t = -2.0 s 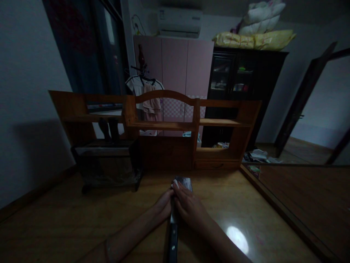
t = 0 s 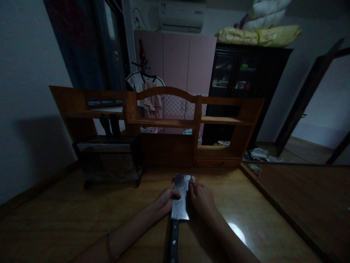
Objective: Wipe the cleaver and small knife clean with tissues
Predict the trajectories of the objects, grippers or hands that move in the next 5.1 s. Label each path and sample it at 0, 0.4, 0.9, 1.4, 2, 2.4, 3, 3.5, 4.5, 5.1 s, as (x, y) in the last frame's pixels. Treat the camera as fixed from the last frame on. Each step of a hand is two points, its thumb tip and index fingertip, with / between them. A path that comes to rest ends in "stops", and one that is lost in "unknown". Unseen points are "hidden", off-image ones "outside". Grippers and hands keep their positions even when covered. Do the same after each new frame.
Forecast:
white tissue: (192, 180) (187, 183) (181, 184) (172, 186) (181, 185) (176, 188) (178, 188) (179, 187) (186, 184) (186, 184)
left hand: (180, 198)/(184, 183) (180, 181)/(186, 181) (180, 182)/(186, 185) unknown
right hand: (191, 185)/(188, 182) (188, 184)/(183, 176) (185, 198)/(183, 171) (177, 194)/(172, 181) (182, 190)/(178, 184) (180, 196)/(173, 188) (181, 194)/(177, 187) (181, 194)/(176, 187) (186, 189)/(185, 183) (186, 189)/(185, 183)

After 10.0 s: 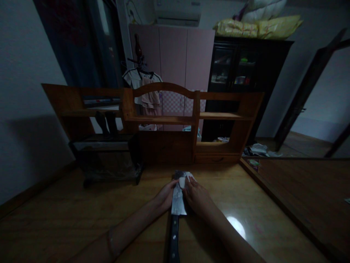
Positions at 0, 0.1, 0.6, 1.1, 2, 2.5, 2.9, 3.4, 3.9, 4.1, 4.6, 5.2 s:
white tissue: (184, 180) (184, 181) (188, 179) (175, 185) (174, 186) (183, 183) (174, 188) (182, 184) (183, 184) (182, 183) (186, 180) (175, 188)
right hand: (184, 189)/(185, 180) (184, 189)/(185, 180) (189, 187)/(188, 178) (177, 195)/(171, 184) (175, 196)/(171, 184) (183, 188)/(180, 185) (177, 190)/(171, 188) (183, 186)/(181, 186) (184, 184)/(182, 185) (182, 187)/(181, 185) (184, 186)/(186, 182) (179, 194)/(173, 185)

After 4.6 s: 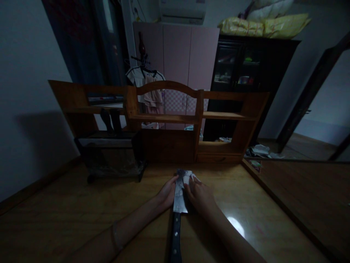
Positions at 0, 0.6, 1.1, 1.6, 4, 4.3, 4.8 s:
white tissue: (188, 178) (177, 185) (177, 185) (177, 185) (177, 185) (177, 185) (180, 184)
right hand: (186, 184)/(188, 180) (181, 192)/(175, 183) (181, 193)/(174, 184) (180, 191)/(174, 185) (180, 193)/(175, 181) (180, 193)/(175, 182) (184, 190)/(179, 180)

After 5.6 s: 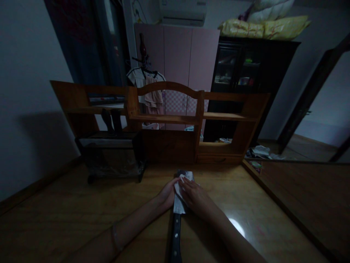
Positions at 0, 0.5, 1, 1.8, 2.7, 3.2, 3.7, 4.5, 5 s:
white tissue: (179, 185) (179, 185) (179, 185) (179, 185) (179, 185) (176, 187) (177, 188) (175, 190) (174, 196)
right hand: (183, 192)/(178, 182) (183, 193)/(178, 182) (183, 192)/(178, 181) (183, 192)/(178, 181) (183, 192)/(178, 181) (180, 195)/(174, 183) (182, 191)/(176, 186) (178, 197)/(172, 188) (178, 210)/(176, 191)

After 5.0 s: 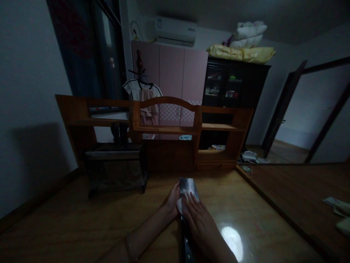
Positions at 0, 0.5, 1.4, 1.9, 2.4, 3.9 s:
steel cleaver with black handle: (185, 213) (186, 212) (188, 202) (190, 199) (191, 196) (189, 206)
white tissue: (182, 202) (191, 199) (195, 202) hidden hidden (194, 209)
right hand: (187, 215)/(183, 197) (193, 212)/(187, 200) (198, 207)/(191, 195) unknown

